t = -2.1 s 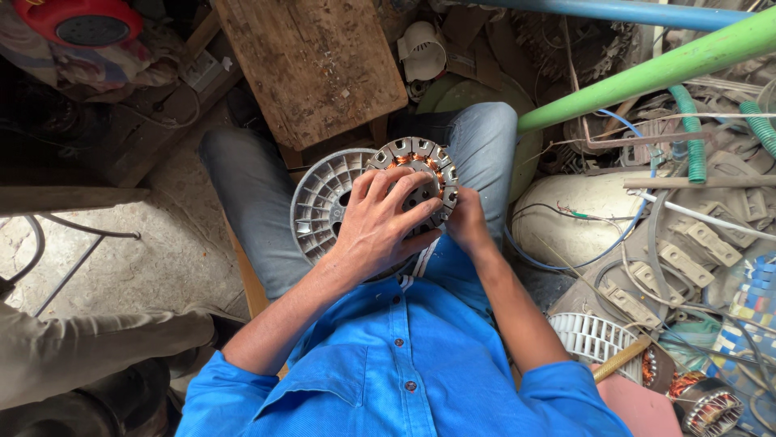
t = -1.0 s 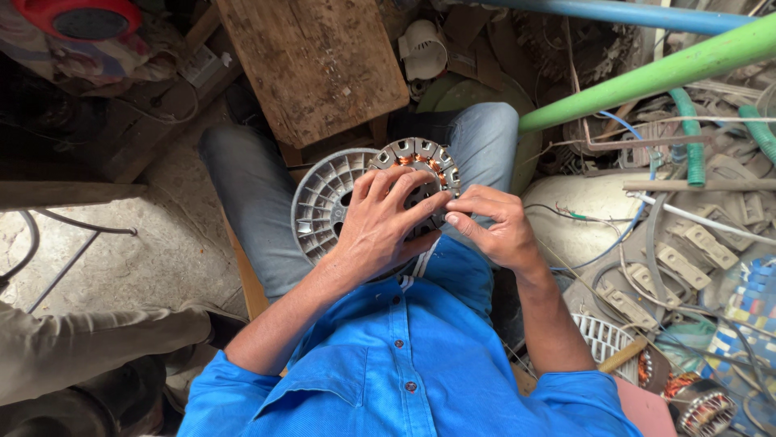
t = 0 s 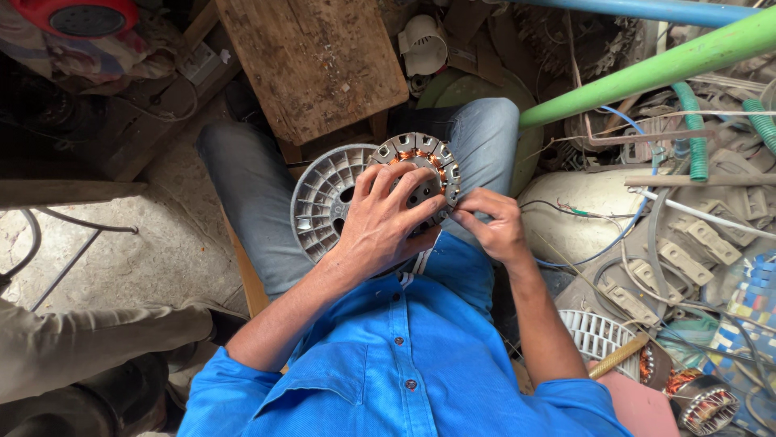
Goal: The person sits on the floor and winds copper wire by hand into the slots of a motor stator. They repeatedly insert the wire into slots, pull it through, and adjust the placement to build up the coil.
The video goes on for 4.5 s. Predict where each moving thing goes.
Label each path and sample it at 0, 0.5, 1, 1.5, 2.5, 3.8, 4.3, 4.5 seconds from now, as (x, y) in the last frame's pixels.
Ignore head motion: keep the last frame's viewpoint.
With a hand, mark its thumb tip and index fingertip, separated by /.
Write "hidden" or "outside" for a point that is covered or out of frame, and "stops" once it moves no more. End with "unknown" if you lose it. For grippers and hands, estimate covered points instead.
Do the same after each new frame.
thin copper wire strand: (450, 211) (461, 183) (465, 184) (448, 194) (457, 206) (443, 181) (451, 203) (477, 179)
left hand: (434, 235)/(442, 201) (433, 231)/(441, 187) (436, 232)/(443, 188) (434, 231)/(446, 185) (435, 234)/(445, 194) (437, 232)/(436, 190) (436, 232)/(446, 191) (433, 233)/(440, 200)
right hand: (452, 213)/(454, 207) (420, 174)/(408, 161) (470, 186)/(468, 183) (448, 203)/(449, 196) (443, 204)/(434, 191) (446, 184)/(448, 181) (455, 210)/(459, 194) (476, 174)/(486, 142)

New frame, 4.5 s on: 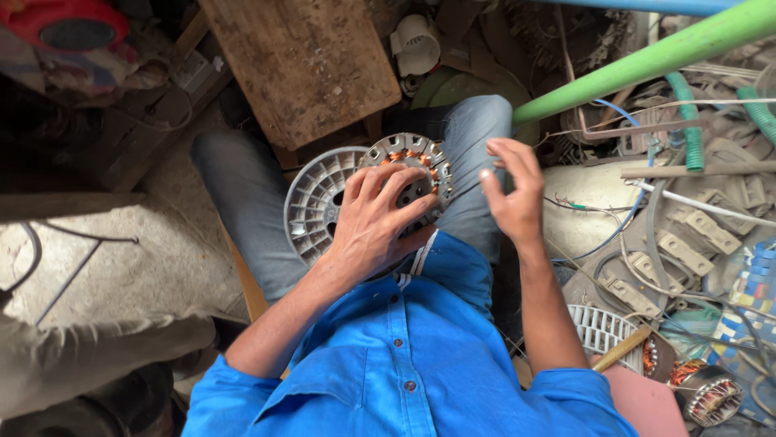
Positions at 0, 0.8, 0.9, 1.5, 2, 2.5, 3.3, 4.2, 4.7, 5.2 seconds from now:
thin copper wire strand: (473, 177) (479, 198) (480, 200) (484, 215) (477, 213) (485, 205) (521, 180) (509, 190) (515, 160) (460, 168)
right hand: (472, 173)/(481, 140) (403, 160)/(400, 139) (398, 173)/(394, 145) (507, 160)/(508, 147) (487, 143)/(488, 131) (513, 193)/(507, 158) (456, 218)/(462, 201) (449, 213)/(450, 207) (453, 177)/(449, 171) (456, 188)/(458, 186)

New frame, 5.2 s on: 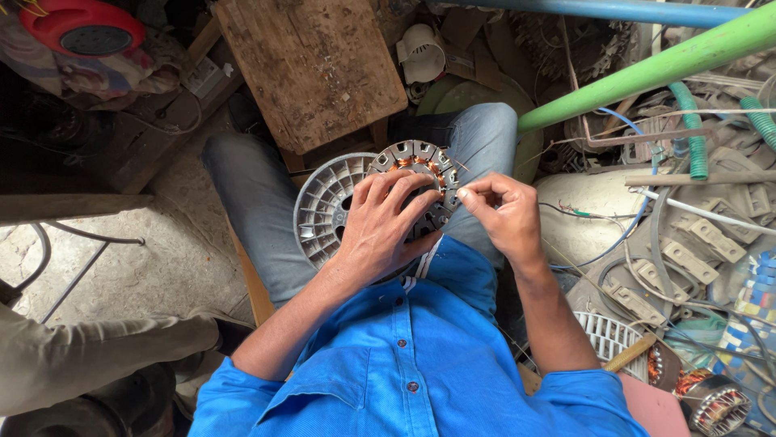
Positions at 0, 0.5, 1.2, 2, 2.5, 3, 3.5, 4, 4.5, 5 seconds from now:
thin copper wire strand: (466, 174) (512, 188) (457, 201) (455, 195) (454, 189) (456, 213) (456, 212) (447, 184) (449, 180) (464, 193)
left hand: (438, 235)/(436, 192) (440, 230)/(437, 178) (443, 232)/(444, 193) (415, 240)/(449, 193) (432, 242)/(441, 193) (440, 237)/(441, 174) (440, 238)/(443, 175) (441, 239)/(443, 174) (441, 237)/(443, 186) (439, 238)/(442, 189)
right hand: (461, 193)/(463, 192) (449, 211)/(448, 198) (456, 203)/(463, 200) (454, 201)/(458, 199) (447, 196)/(449, 188) (449, 216)/(445, 209) (459, 216)/(457, 212) (450, 190)/(449, 184) (456, 178)/(458, 173) (472, 190)/(473, 188)

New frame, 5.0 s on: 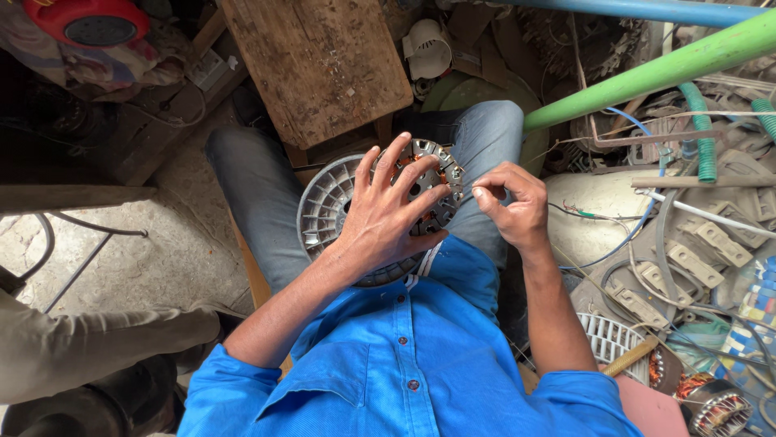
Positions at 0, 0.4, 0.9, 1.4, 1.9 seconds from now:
thin copper wire strand: (468, 192) (467, 193) (463, 177) (452, 219) (461, 206)
right hand: (475, 189)/(477, 186) (481, 196)/(481, 192) (468, 179)/(463, 171) (446, 218)/(443, 213) (464, 211)/(464, 206)

